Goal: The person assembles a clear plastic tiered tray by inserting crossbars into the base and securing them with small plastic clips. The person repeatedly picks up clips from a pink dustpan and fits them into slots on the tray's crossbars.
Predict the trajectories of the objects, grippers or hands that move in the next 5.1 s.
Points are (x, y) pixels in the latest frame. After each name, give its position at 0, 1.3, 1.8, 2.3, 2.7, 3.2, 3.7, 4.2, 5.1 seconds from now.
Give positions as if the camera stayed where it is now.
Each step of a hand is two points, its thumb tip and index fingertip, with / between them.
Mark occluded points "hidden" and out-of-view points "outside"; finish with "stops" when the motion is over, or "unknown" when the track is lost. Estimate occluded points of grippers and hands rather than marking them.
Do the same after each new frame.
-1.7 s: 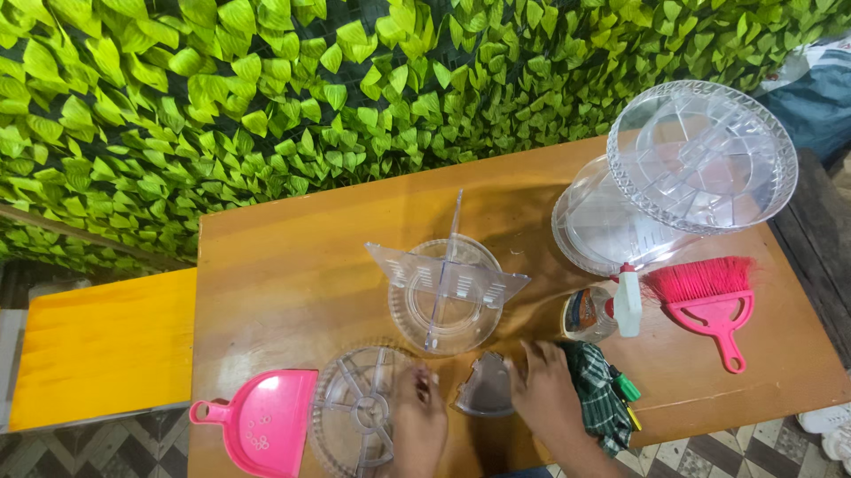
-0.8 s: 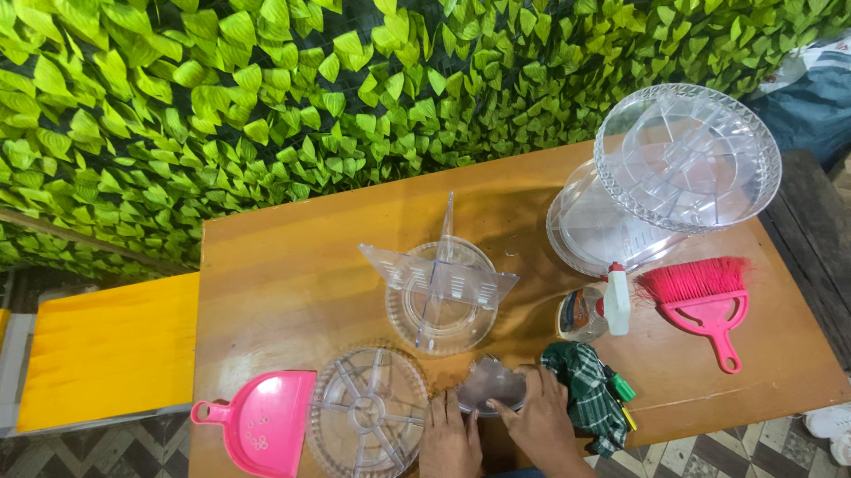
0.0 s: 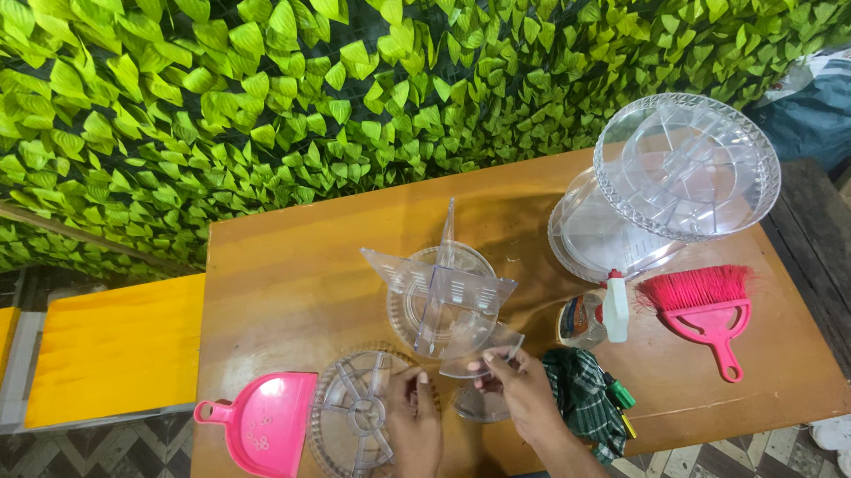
clear quarter-circle shelf: (484, 353) (467, 325) (468, 325) (465, 326) (465, 323) stops
left hand: (423, 375)/(423, 366) (426, 362)/(426, 341) (428, 360)/(430, 345) (433, 360)/(432, 344) (431, 358)/(434, 351) (433, 359)/(432, 338) (439, 344)/(437, 305) (440, 347)/(433, 309) (341, 403)/(348, 381)
right hand: (490, 356)/(486, 359) (478, 329)/(471, 334) (478, 331)/(470, 334) (475, 331)/(467, 338) (474, 328)/(466, 336) (476, 324)/(505, 302) (474, 324)/(490, 301) (473, 323)/(489, 298) (401, 398)/(404, 382)

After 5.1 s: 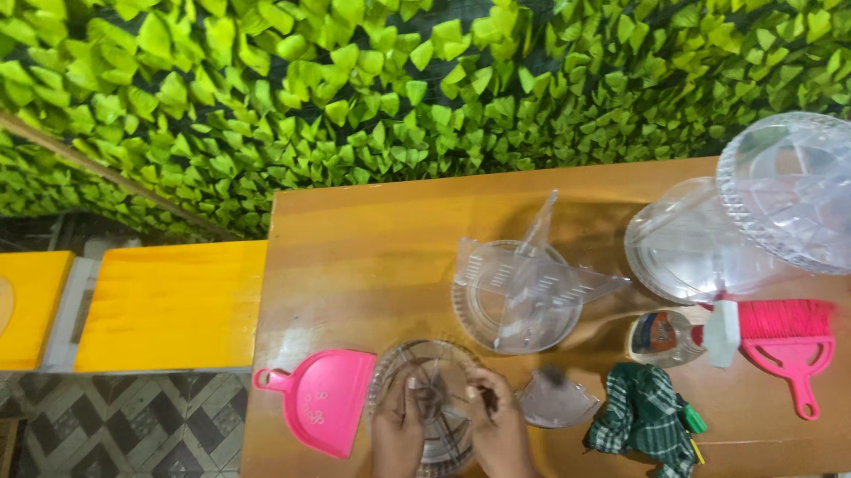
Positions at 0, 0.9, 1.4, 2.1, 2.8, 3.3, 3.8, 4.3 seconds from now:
small clear ring clip: hidden hidden (328, 405) (456, 362) (481, 339) (507, 313) (525, 307) (526, 310)
left hand: (409, 387)/(414, 366) (308, 425)/(306, 417) (326, 410)/(326, 395) (448, 364)/(450, 358) (481, 339)/(481, 333) (507, 321)/(501, 310) (522, 310)/(519, 306) (524, 317)/(519, 315)
right hand: (468, 390)/(470, 373) (326, 404)/(325, 392) (336, 404)/(336, 398) (458, 366)/(462, 354) (515, 383)/(508, 363) (550, 372)/(547, 352) (555, 331)/(549, 326) (556, 330)/(548, 336)

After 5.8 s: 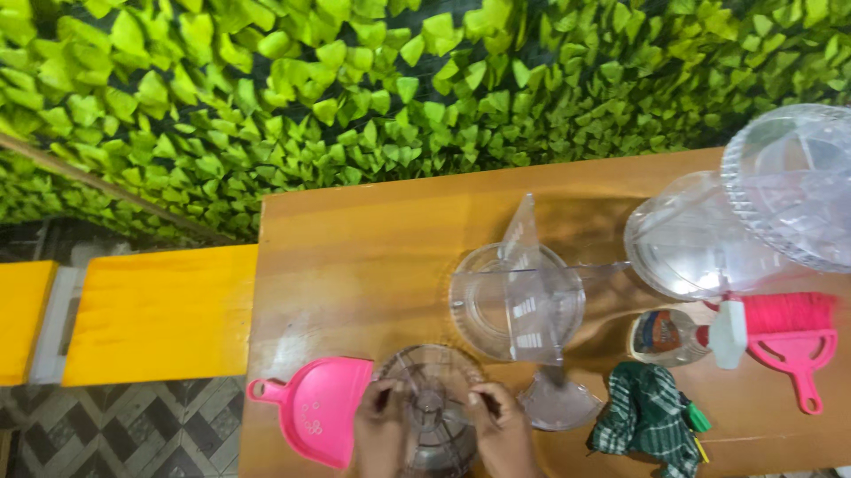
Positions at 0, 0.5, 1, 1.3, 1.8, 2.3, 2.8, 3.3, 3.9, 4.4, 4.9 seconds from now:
clear quarter-circle shelf: (555, 308) (555, 308) (555, 308) (555, 308) (555, 308) (555, 308) (551, 311) (551, 309) (550, 308) (551, 308) (544, 256)
small clear ring clip: hidden hidden hidden hidden (369, 410) (477, 374) (518, 336) stops
left hand: (401, 389)/(401, 387) (300, 428)/(304, 426) (296, 434)/(300, 431) (295, 435)/(300, 434) (368, 415)/(372, 404) (480, 375)/(479, 380) (518, 334)/(514, 333) (519, 337)/(519, 337) (520, 350)/(516, 351) (515, 347)/(518, 354) (461, 318)/(454, 301)
right hand: (470, 396)/(470, 393) (324, 424)/(327, 416) (316, 424)/(313, 406) (321, 420)/(319, 403) (377, 408)/(378, 401) (521, 381)/(521, 375) (549, 343)/(538, 353) (546, 341)/(536, 351) (545, 337)/(537, 348) (543, 341)/(530, 352) (522, 366)/(522, 359)

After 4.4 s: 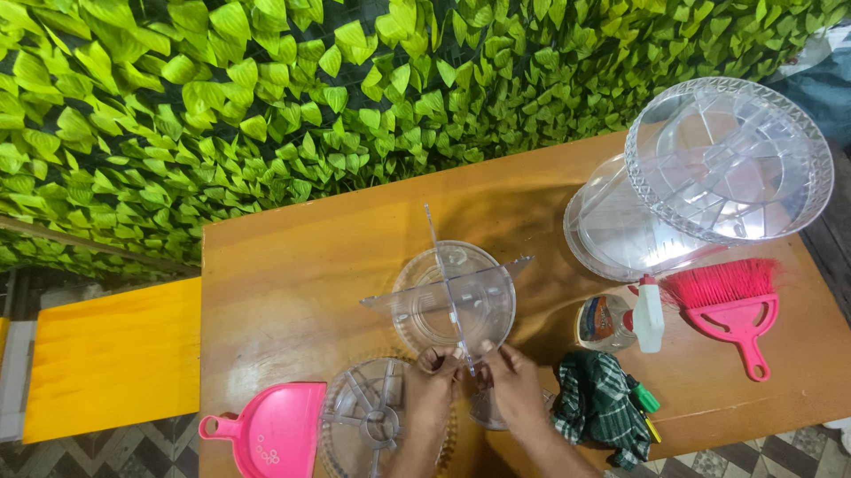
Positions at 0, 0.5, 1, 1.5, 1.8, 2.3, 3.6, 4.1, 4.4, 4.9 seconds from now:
clear quarter-circle shelf: (485, 312) (473, 260) (473, 260) (473, 260) (473, 260) (473, 260) hidden hidden hidden hidden
clear quarter-circle shelf: (485, 409) (485, 409) (485, 409) (485, 409) (485, 409) (485, 409) (510, 406) stops
left hand: (456, 354)/(460, 361) (392, 333)/(386, 316) (415, 358)/(410, 351) (449, 371)/(442, 363) (463, 373)/(455, 361) (460, 369)/(450, 359) (486, 422)/(476, 405) (489, 416)/(483, 416) (494, 413)/(487, 411) (487, 420)/(483, 418)
right hand: (482, 346)/(472, 357) (462, 374)/(464, 366) (506, 343)/(499, 339) (506, 306)/(505, 307) (506, 297)/(509, 301) (515, 389)/(528, 348) (526, 445)/(515, 370) (537, 430)/(507, 366) (541, 426)/(509, 364) (532, 429)/(507, 364)

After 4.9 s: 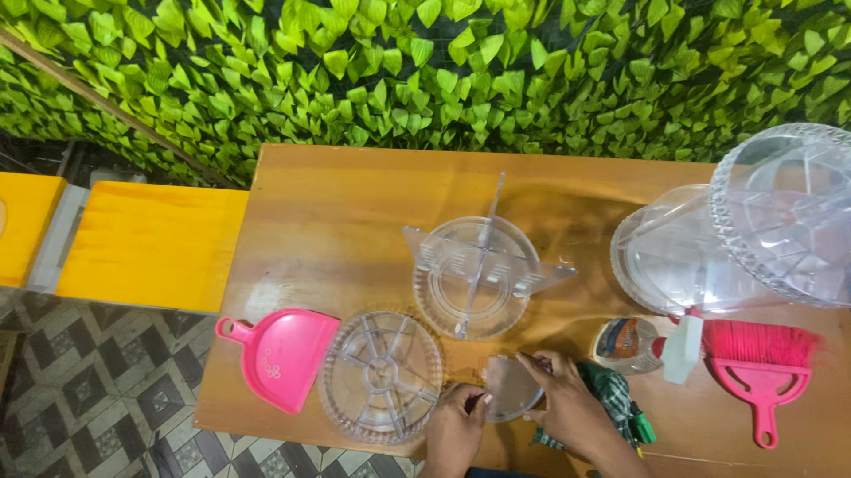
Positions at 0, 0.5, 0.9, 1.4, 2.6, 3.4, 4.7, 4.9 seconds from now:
clear quarter-circle shelf: (511, 386) (514, 386) (514, 370) (513, 330) (509, 308) (508, 303) (518, 291) (516, 290)
left hand: (485, 397)/(481, 393) (483, 403)/(477, 395) (487, 395)/(487, 394) (485, 359)/(484, 352) (464, 344)/(459, 324) (463, 343)/(457, 326) (495, 340)/(486, 322) (490, 342)/(482, 322)
right hand: (526, 416)/(518, 350) (532, 416)/(524, 352) (544, 390)/(556, 338) (528, 344)/(520, 353) (518, 329)/(511, 339) (515, 322)/(506, 335) (521, 304)/(512, 324) (527, 306)/(511, 322)

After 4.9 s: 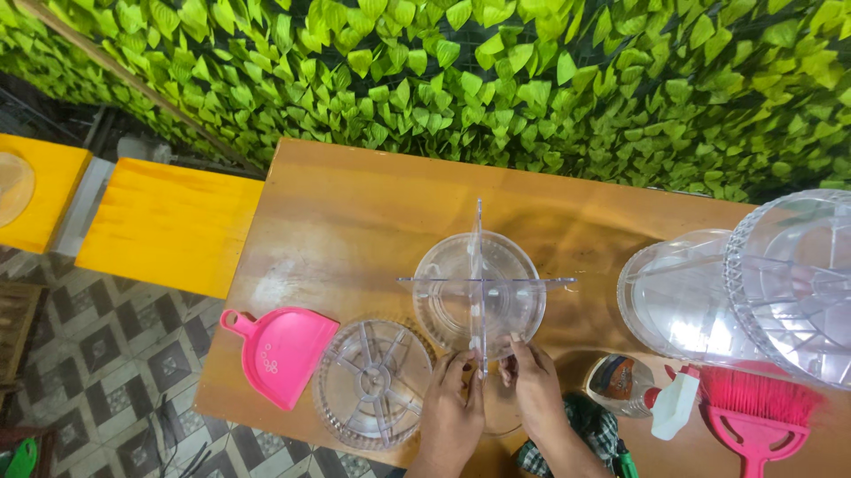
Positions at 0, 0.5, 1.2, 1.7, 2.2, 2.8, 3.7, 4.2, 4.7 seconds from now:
small clear ring clip: hidden hidden hidden hidden hidden (296, 389) (442, 349) (477, 313) (481, 316)
left hand: (477, 374)/(471, 352) (360, 385)/(360, 373) (237, 404)/(234, 395) (238, 407)/(235, 397) (239, 406)/(237, 397) (291, 395)/(298, 384) (441, 357)/(440, 354) (471, 324)/(470, 310) (470, 322)/(474, 309)
right hand: (520, 337)/(502, 351) (439, 393)/(431, 397) (248, 385)/(252, 371) (251, 390)/(252, 372) (263, 401)/(264, 382) (302, 391)/(305, 381) (494, 376)/(488, 376) (512, 344)/(501, 353) (511, 346)/(500, 357)

